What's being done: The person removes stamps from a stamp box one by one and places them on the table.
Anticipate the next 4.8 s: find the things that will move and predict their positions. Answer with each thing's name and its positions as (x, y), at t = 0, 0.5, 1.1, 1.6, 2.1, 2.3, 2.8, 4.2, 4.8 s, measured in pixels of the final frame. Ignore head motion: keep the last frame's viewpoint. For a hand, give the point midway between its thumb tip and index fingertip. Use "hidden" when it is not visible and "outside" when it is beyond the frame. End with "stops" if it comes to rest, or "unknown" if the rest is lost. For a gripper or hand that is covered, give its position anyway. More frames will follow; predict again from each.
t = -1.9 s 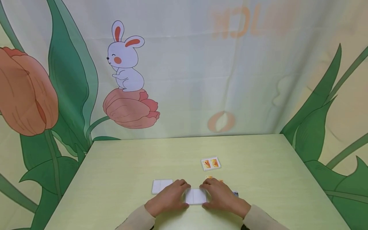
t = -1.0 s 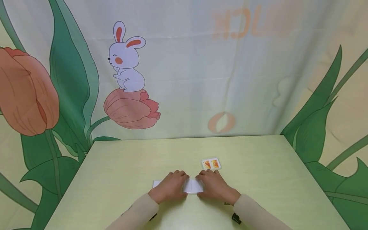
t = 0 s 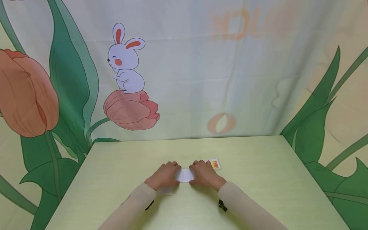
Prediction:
empty white stamp box: (185, 175) (179, 173) (175, 169) stops
left hand: (177, 169) (172, 167) (169, 164) (171, 162) (180, 158) (184, 158) (193, 158) (199, 161) (197, 162)
right hand: (186, 169) (181, 167) (176, 164) (177, 161) (187, 158) (193, 158) (204, 157) (209, 158) (206, 160)

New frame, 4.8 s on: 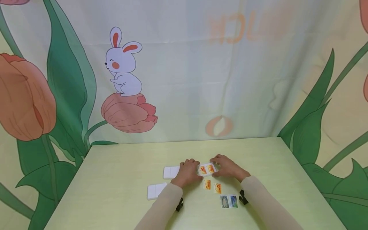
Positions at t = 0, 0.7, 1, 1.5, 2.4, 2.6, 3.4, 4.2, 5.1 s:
white stamp box base: (207, 169) (203, 172) (202, 172) (201, 172) (197, 187) (196, 189) (195, 201) stops
clear plastic box lid: (207, 169) (203, 171) (202, 171) (202, 171) (197, 186) (196, 189) (196, 201) stops
orange and yellow stamp: (210, 169) (207, 170) (206, 170) (206, 171) (201, 186) (201, 189) (201, 200) stops
orange and yellow stamp: (203, 170) (200, 172) (198, 172) (197, 173) (193, 187) (192, 189) (191, 201) stops
left hand: (195, 164) (192, 167) (191, 167) (190, 167) (185, 179) (184, 182) (183, 192) stops
right hand: (204, 163) (201, 164) (199, 165) (198, 166) (196, 178) (195, 181) (195, 192) (193, 192) (188, 192)

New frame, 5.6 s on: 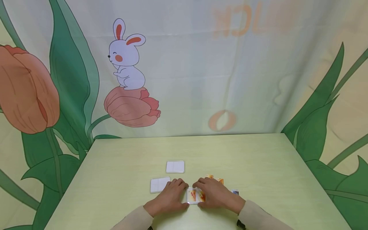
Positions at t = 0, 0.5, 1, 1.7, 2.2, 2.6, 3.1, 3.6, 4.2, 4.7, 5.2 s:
clear plastic box lid: (197, 195) (197, 195) (197, 195) (197, 195) (197, 195) (197, 194) (199, 193) (207, 185) (220, 175) (230, 171) (235, 174)
right hand: (190, 187) (190, 187) (190, 187) (190, 187) (191, 186) (191, 186) (193, 184) (200, 177) (211, 168) (219, 165) (225, 168)

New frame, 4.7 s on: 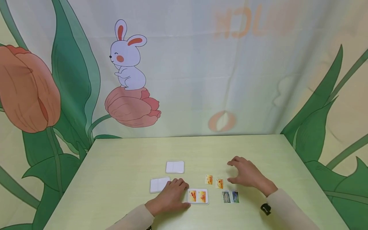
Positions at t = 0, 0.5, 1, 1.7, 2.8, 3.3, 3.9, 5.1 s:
clear plastic box lid: (229, 172) (235, 175) (236, 175) hidden (238, 176) stops
right hand: (219, 166) (225, 168) (226, 169) (212, 170) (198, 184) (198, 186) (198, 186) (199, 182)

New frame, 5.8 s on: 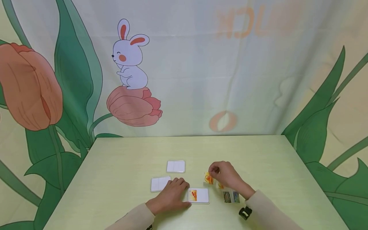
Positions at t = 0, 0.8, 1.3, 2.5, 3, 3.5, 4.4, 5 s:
orange and yellow stamp: (208, 178) (210, 169) stops
right hand: (203, 167) (205, 160) (206, 159) (204, 160) (197, 165) (192, 173) (190, 182) (190, 183)

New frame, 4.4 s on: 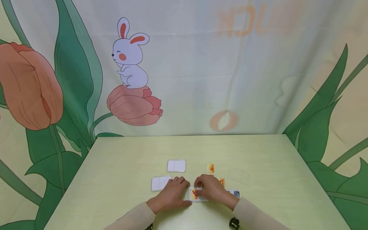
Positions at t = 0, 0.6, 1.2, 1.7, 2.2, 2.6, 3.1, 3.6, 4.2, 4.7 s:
orange and yellow stamp: (195, 194) (195, 194) (195, 194) (195, 193) (198, 189) (204, 180) (211, 170) (217, 167) (218, 168) (219, 169)
right hand: (190, 182) (190, 182) (191, 181) (192, 180) (196, 176) (200, 168) (208, 161) (212, 158) stops

